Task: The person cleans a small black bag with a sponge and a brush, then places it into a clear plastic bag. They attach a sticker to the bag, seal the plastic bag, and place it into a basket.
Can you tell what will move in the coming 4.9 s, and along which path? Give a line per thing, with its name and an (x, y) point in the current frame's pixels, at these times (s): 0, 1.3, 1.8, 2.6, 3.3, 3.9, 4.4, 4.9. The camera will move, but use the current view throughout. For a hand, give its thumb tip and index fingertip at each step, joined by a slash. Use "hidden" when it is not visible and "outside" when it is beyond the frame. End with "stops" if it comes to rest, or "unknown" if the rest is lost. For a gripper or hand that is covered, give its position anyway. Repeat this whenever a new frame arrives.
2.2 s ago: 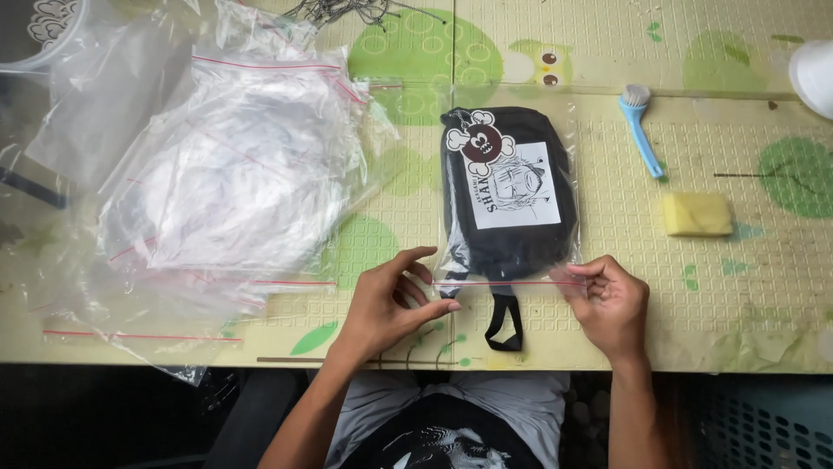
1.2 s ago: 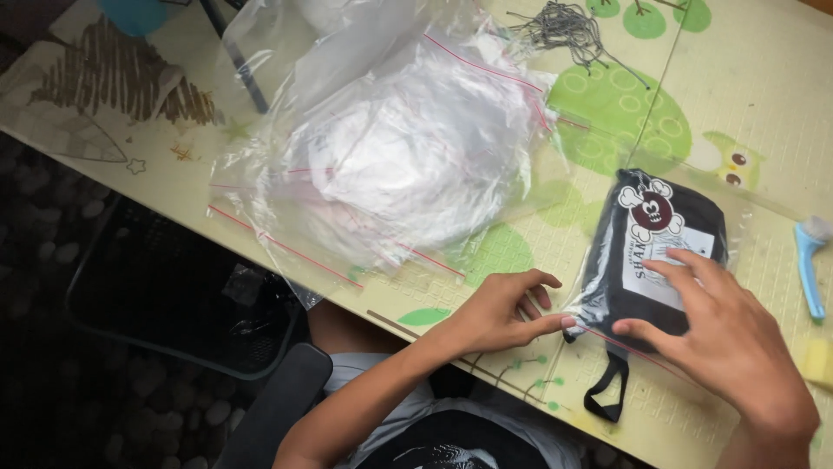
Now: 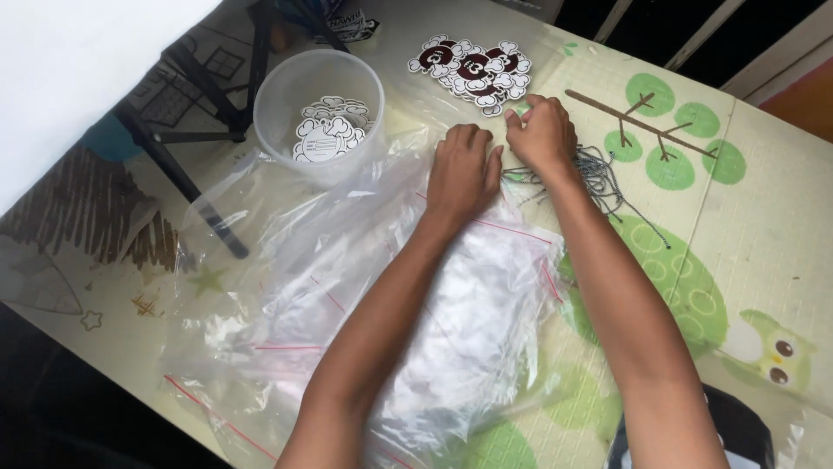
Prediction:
stack of NAWRI stickers: (349, 26) (349, 26) (349, 26) (341, 28) hidden hidden (354, 55) (360, 45)
left hand: (499, 149)/(491, 142) (463, 130)/(410, 102) (461, 139)/(405, 102) (465, 136)/(423, 100) (454, 136)/(422, 108) (456, 135)/(422, 101) stops
right hand: (511, 117)/(527, 103) (509, 108)/(524, 97) (399, 66)/(402, 51) (342, 52)/(342, 28) (348, 72)/(355, 59) (354, 48)/(320, 10) (354, 81)/(352, 54) (359, 55)/(358, 34)

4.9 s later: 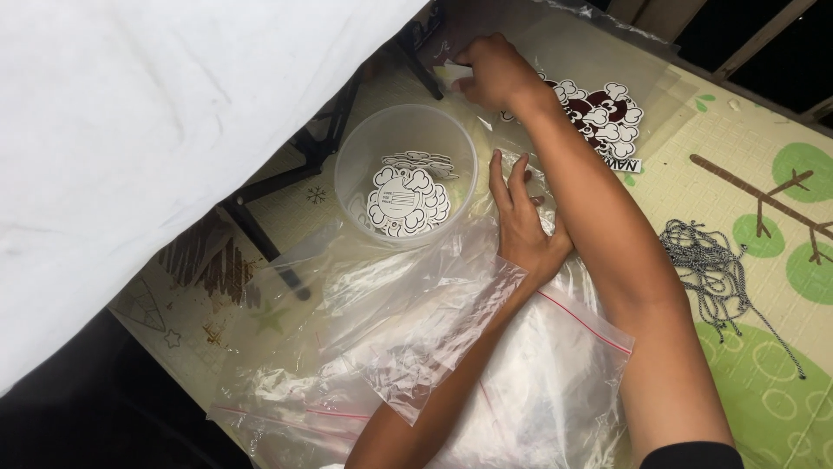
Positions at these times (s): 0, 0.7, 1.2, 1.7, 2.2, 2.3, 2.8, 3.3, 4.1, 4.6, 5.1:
single NAWRI sticker: (622, 164) (622, 164) (622, 164) (622, 164) (622, 164) (622, 164) (622, 164) (618, 171) outside outside outside
stack of NAWRI stickers: (454, 76) (463, 55) (537, 33) (645, 220) (667, 234) (645, 221) (635, 207) (635, 207) (635, 207) (635, 207) hidden
left hand: (557, 213)/(527, 157) (556, 203)/(516, 158) (580, 219)/(571, 187) (596, 225)/(571, 194) (619, 242)/(611, 217) (618, 240)/(607, 213) (608, 236)/(597, 180) (606, 234)/(597, 181) (634, 261)/(576, 276) (625, 301)/(581, 256) outside
right hand: (453, 87)/(454, 62) (454, 69)/(490, 72) (518, 45)/(522, 54) (656, 222)/(639, 215) (707, 233)/(684, 228) (684, 215)/(663, 213) (660, 192)/(648, 163) (648, 191)/(643, 180) outside outside outside

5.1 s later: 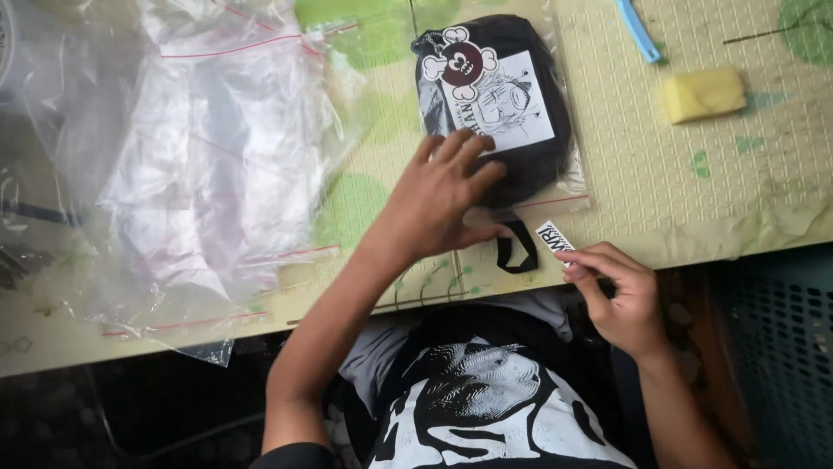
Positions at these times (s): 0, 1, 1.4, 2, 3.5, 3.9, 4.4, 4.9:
black pouch with skull tag: (495, 107) (495, 121) (495, 117) (503, 135) stops
clear zip bag with red seal: (497, 107) (502, 119) (503, 112) (508, 130) stops
single NAWRI sticker: (557, 242) (541, 184) (530, 175) (530, 181) (528, 165) stops
left hand: (498, 235)/(496, 176) (482, 241)/(506, 235) (480, 251)/(497, 235) (471, 270)/(439, 207) (467, 259)/(420, 197) (416, 201)/(403, 179) (414, 199)/(386, 201) (415, 202)/(389, 204)
right hand: (569, 264)/(560, 253) (522, 237)/(541, 199) (512, 234)/(530, 187) (505, 240)/(525, 181) (544, 231)/(540, 219) (627, 128)/(616, 122) (581, 112)/(577, 94) (575, 114)/(574, 101)

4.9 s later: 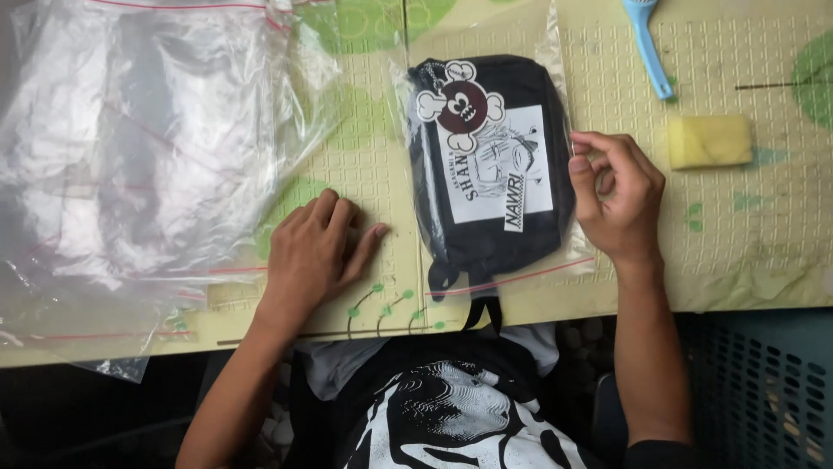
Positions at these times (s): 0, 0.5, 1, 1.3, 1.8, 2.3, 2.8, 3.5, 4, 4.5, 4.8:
black pouch with skull tag: (492, 163) (492, 163) (492, 163) (491, 164) (496, 101) (489, 92) (492, 100) (488, 102) (489, 102) (484, 105) (485, 110)
clear zip bag with red seal: (492, 156) (492, 156) (492, 156) (497, 156) (496, 93) (493, 93) (495, 99) (488, 108) stops
light blue brush: (648, 46) (648, 46) (648, 46) (648, 46) outside (580, 1) (578, 5) (581, 12) (578, 6) (578, 25) (577, 42)
left hand: (381, 227)/(350, 226) (395, 229)/(359, 221) (410, 200)/(376, 200) (440, 174)/(405, 134) (457, 81)/(434, 27) (444, 75)/(426, 51) (445, 72)/(431, 49) (445, 81)/(433, 38) (448, 74)/(433, 31) (444, 111)/(432, 68) (441, 131)/(430, 85)
right hand: (575, 152)/(575, 135) (612, 151)/(600, 149) (621, 145)/(618, 141) (611, 84)/(673, 45) (646, 29)/(643, 3) (605, 15)/outside (597, 6)/outside (593, 8)/outside outside (592, 49)/(592, 19) (588, 66)/(588, 42)

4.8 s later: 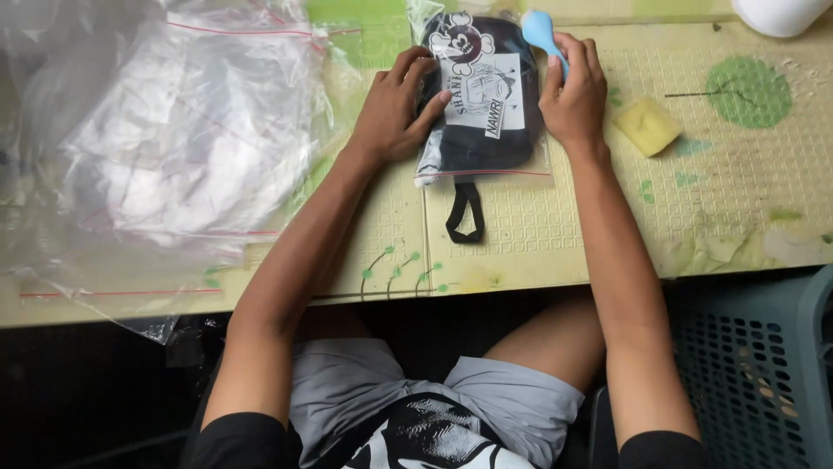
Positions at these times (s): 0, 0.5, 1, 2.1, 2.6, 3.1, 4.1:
light blue brush: (547, 42) (551, 39) (548, 39) (541, 53) (563, 61) stops
left hand: (446, 94)/(437, 67) (456, 97)/(442, 68) (449, 96)/(438, 66) (465, 132)/(446, 50) (455, 175)/(439, 120) (441, 175)/(445, 141) (398, 169)/(400, 171)
right hand: (556, 56)/(555, 39) (561, 53)/(559, 34) (558, 50)/(552, 31) (552, 52)/(541, 37) (575, 50)/(586, 24) (445, 172)/(485, 122) (499, 204)/(521, 173)

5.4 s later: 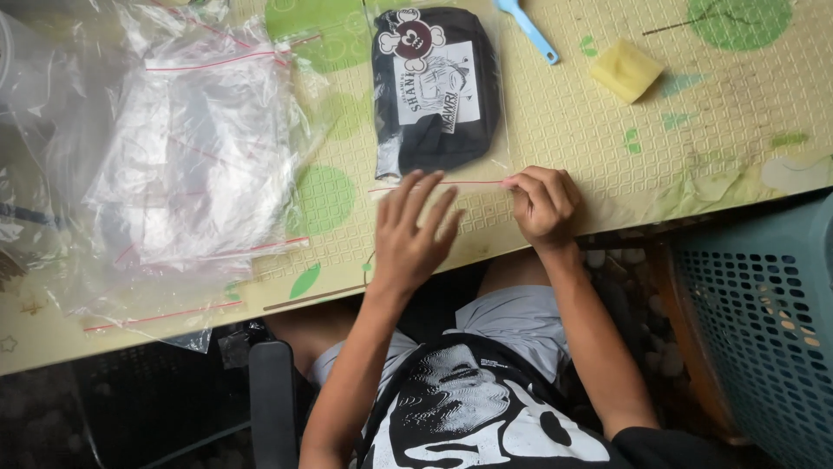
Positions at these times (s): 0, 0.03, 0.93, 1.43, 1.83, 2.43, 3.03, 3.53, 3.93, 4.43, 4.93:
black pouch with skull tag: (436, 89) (436, 90) (442, 88) (445, 86) (445, 88) (443, 88) (442, 88) (448, 91) (452, 96) (447, 94) (445, 93)
clear zip bag with red seal: (439, 95) (439, 96) (444, 92) (447, 93) (447, 91) (446, 91) (444, 92) (452, 93) (457, 100) (452, 101) (450, 100)
left hand: (452, 207)/(452, 188) (477, 211)/(473, 191) (496, 177)/(489, 181) (500, 178)/(504, 176) (499, 172)/(508, 177) (489, 178)/(492, 181) (479, 177)/(485, 185) (474, 207)/(449, 168) (405, 200)/(415, 215) stops
right hand: (505, 177)/(507, 180) (505, 179)/(506, 181) (511, 174)/(510, 174) (519, 173)/(518, 174) (523, 173)/(519, 174) (511, 179)/(517, 170) (513, 175)/(517, 180) (535, 170)/(534, 173) (542, 169)/(557, 161) (517, 241)/(538, 231) (429, 237)/(426, 231)

